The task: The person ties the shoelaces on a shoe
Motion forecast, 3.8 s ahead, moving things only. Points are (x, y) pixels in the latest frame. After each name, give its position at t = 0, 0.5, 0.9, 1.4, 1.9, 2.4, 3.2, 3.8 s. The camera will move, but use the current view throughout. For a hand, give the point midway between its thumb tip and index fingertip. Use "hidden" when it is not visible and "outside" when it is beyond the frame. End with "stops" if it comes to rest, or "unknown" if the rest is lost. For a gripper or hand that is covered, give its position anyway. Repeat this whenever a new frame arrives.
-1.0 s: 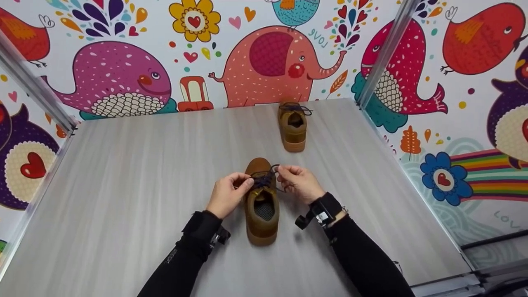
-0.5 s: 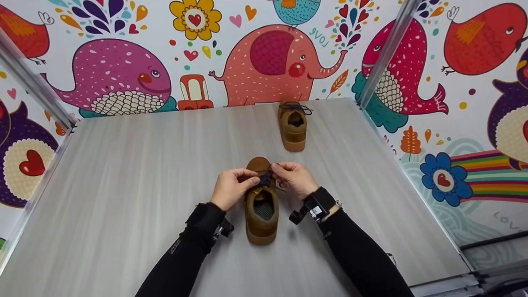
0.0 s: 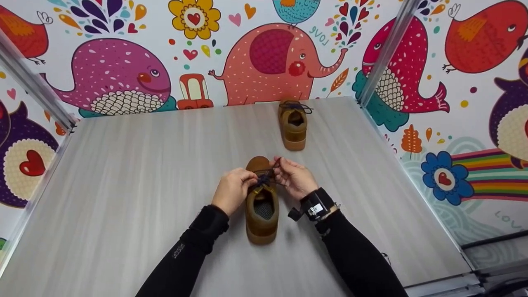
left hand: (257, 184) (249, 184) (249, 180) (257, 178) (253, 180) (252, 179) (242, 178) unknown
right hand: (277, 162) (281, 170) (276, 190) (293, 186) (284, 179) (284, 174) (292, 180) unknown

